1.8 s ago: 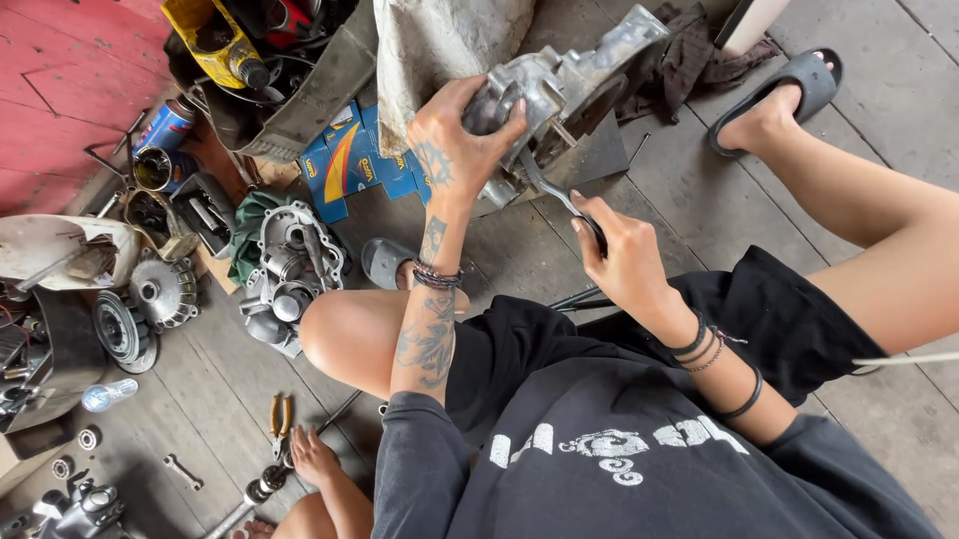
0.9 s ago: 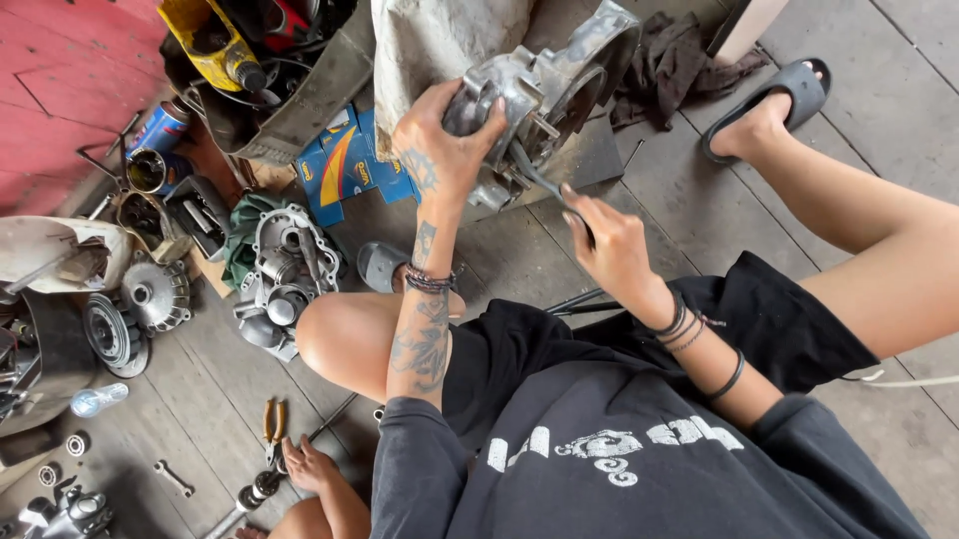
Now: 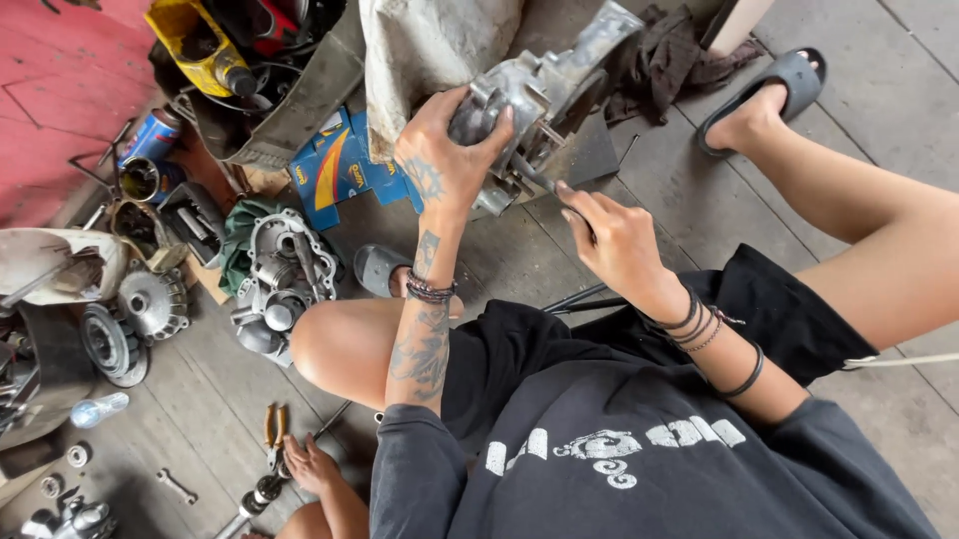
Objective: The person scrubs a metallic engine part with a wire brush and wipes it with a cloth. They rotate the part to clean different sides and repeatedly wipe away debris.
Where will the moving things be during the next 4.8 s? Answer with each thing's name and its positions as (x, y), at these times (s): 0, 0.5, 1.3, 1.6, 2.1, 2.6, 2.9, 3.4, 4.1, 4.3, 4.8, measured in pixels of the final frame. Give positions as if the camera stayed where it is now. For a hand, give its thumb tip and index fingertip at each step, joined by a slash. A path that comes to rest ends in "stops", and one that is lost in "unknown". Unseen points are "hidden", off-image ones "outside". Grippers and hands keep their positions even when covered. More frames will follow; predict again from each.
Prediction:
silver metal engine casing: (539, 96) (537, 101) (528, 98) (540, 99) (538, 98) (519, 97) (516, 94) (548, 110) (557, 107) (557, 111) (525, 94)
black-handled wire brush: (562, 198) (561, 188) (555, 195) (597, 213) (566, 196) (562, 206) (562, 205) (583, 210) (597, 226) (576, 209) (547, 197)
left hand: (509, 103)/(478, 93) (506, 101)/(478, 90) (499, 107)/(472, 89) (512, 103)/(482, 86) (507, 109)/(473, 89) (493, 115)/(457, 103) (490, 112)/(456, 101) (520, 114)/(493, 93) (523, 103)/(500, 81) (521, 104)/(498, 80) (504, 99)/(473, 75)
right hand: (568, 206)/(556, 186) (560, 198)/(550, 182) (564, 207)/(555, 187) (604, 225)/(599, 206) (577, 214)/(565, 197) (572, 220)/(564, 205) (569, 217)/(563, 204) (585, 217)/(580, 204) (600, 233)/(593, 220) (579, 215)/(574, 200) (544, 202)/(543, 191)

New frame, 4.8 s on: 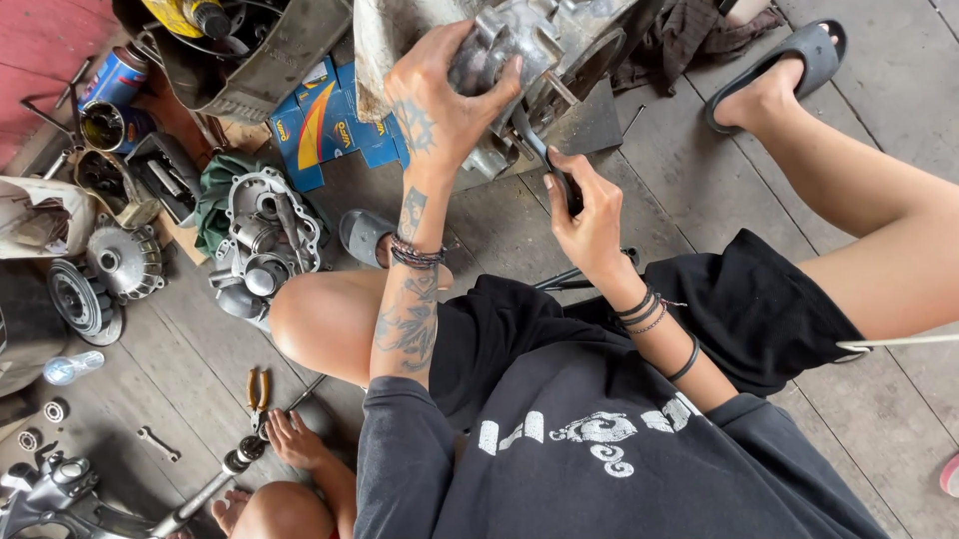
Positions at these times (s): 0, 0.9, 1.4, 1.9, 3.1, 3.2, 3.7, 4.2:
silver metal engine casing: (539, 52) (551, 59) (528, 60) (519, 58) (550, 51) stops
black-handled wire brush: (554, 171) (579, 188) (586, 160) (627, 118) (634, 61) (650, 59) (645, 63) (644, 67)
left hand: (516, 57)/(482, 27) (519, 65)/(484, 44) (527, 73)/(481, 52) (534, 78)/(481, 55) (555, 109)/(506, 86) (554, 108)/(506, 83) stops
right hand: (551, 176)/(551, 165) (580, 203)/(577, 185) (586, 166)/(580, 161) (622, 134)/(617, 134) (618, 57)/(640, 65) (638, 56)/(663, 62) (633, 62)/(658, 62) (641, 64)/(667, 61)

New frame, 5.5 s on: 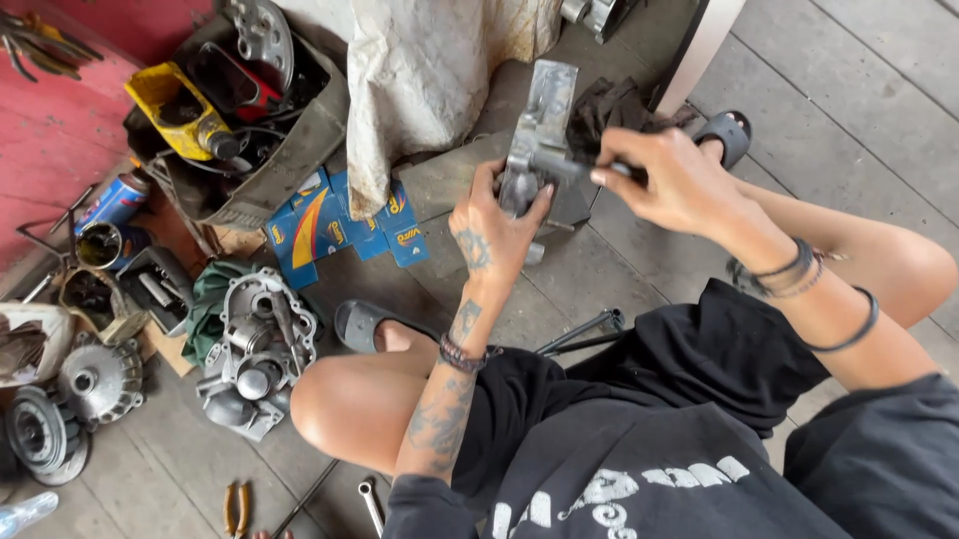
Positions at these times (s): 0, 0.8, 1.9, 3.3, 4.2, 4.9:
silver metal engine casing: (536, 142) (554, 129) (566, 139) (560, 133) (552, 139) (544, 139)
black-handled wire brush: (611, 168) (647, 146) (626, 162) (638, 172) (589, 169) (633, 137)
left hand: (547, 190)/(505, 171) (573, 197)/(535, 181) (576, 207)/(540, 182) (563, 207)/(526, 179) (553, 212)/(522, 188) (542, 209)/(509, 184)
right hand: (608, 173)/(615, 169) (638, 152)/(638, 144) (627, 164)/(633, 176) (614, 170)/(618, 171) (563, 170)/(578, 158) (623, 143)/(617, 126)

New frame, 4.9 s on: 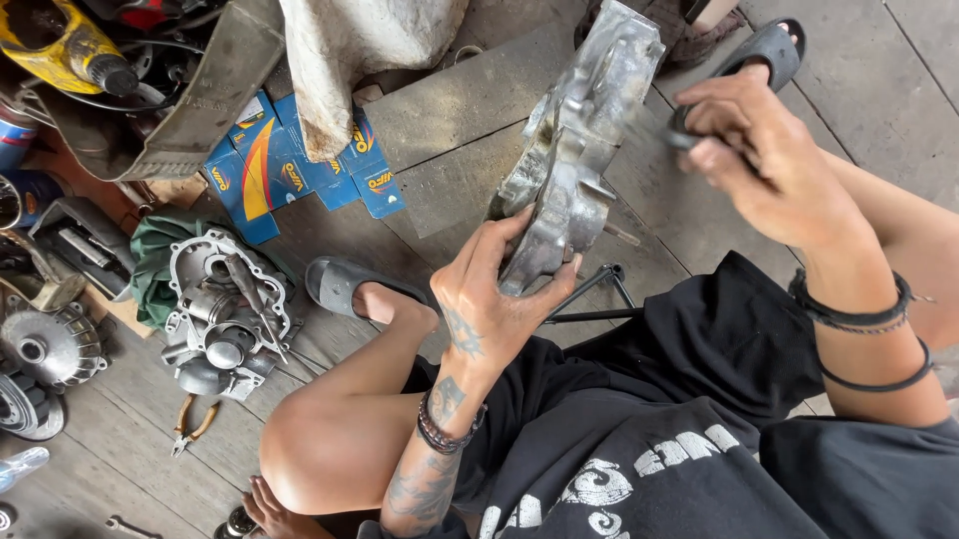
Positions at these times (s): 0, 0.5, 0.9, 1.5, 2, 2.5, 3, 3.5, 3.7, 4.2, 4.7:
silver metal engine casing: (578, 147) (570, 137) (568, 151) (536, 142) (573, 126) (571, 122) (573, 118) (562, 110) (563, 109) (568, 124) (565, 122)
black-handled wire brush: (704, 142) (653, 221) (718, 205) (677, 79) (712, 55) (734, 74) (738, 76) (710, 126) (706, 182) (705, 155) (692, 88)
left hand: (568, 246)/(526, 215) (574, 239)/(520, 196) (567, 259)/(507, 175) (552, 277)/(512, 142) (572, 260)/(541, 114) (568, 263)/(539, 116) (566, 257)/(541, 112) (563, 247)/(526, 108) (570, 245)/(527, 107) (568, 260)/(532, 121) (559, 265)/(531, 127)
right hand: (690, 152)/(682, 117) (646, 211)/(635, 199) (695, 207)/(693, 198) (558, 203)/(589, 152) (579, 173)/(647, 138) (601, 186)/(667, 155) (607, 191)/(665, 158) (603, 185)/(665, 158) (614, 185)/(691, 192) (632, 159)/(683, 161) (638, 99)/(643, 118)

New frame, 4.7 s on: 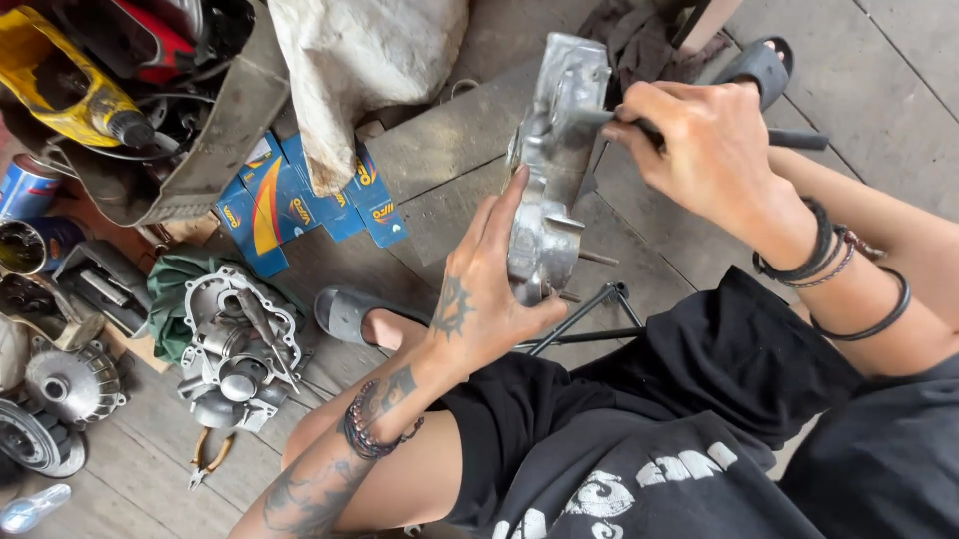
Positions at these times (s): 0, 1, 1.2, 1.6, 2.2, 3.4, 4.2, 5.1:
silver metal engine casing: (554, 168) (566, 181) (566, 179) (550, 190) (557, 187) (551, 170) (532, 185) (523, 176)
black-handled wire brush: (674, 129) (688, 85) (691, 65) (655, 93) (647, 96) (621, 33) (591, 54) (636, 158)
left hand: (556, 301)/(521, 174) (534, 296)/(520, 202) (534, 297)/(516, 206) (532, 287)/(495, 202) (544, 282)/(518, 206) (537, 276)/(507, 200) (522, 278)/(488, 207) (518, 282)/(477, 202)
right hand: (624, 140)/(630, 158) (588, 155)/(632, 148) (590, 160)/(612, 147) (582, 140)/(611, 127) (579, 119)/(597, 135) (584, 50)/(609, 72) (572, 55)/(586, 81) (555, 162)/(575, 173)

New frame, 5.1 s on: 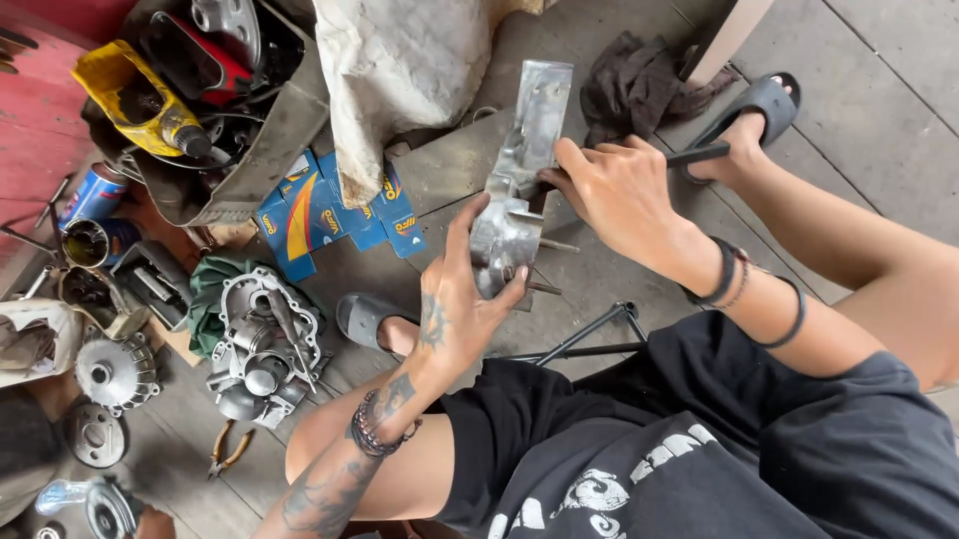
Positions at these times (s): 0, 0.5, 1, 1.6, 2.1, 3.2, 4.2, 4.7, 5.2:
silver metal engine casing: (524, 180) (503, 189) (537, 189) (544, 192) (579, 195) (519, 172) (537, 178) (561, 184) (554, 187)
black-handled wire brush: (629, 168) (566, 190) (585, 248) (601, 240) (616, 263) (577, 253) (565, 221) (594, 232) (578, 186)
left hand: (519, 276)/(483, 202) (507, 283)/(462, 208) (519, 288)/(486, 208) (552, 274)/(492, 224) (581, 270)/(522, 222) (506, 230)/(455, 205) (509, 241)/(462, 209) (527, 246)/(488, 207) (526, 251)/(483, 210)
right hand: (557, 171)/(575, 181) (558, 199)/(552, 170) (596, 262)/(580, 230) (600, 257)/(592, 232) (617, 275)/(600, 245) (567, 247)/(565, 242) (567, 224)/(550, 206) (597, 239)/(582, 225) (580, 216)/(567, 205)

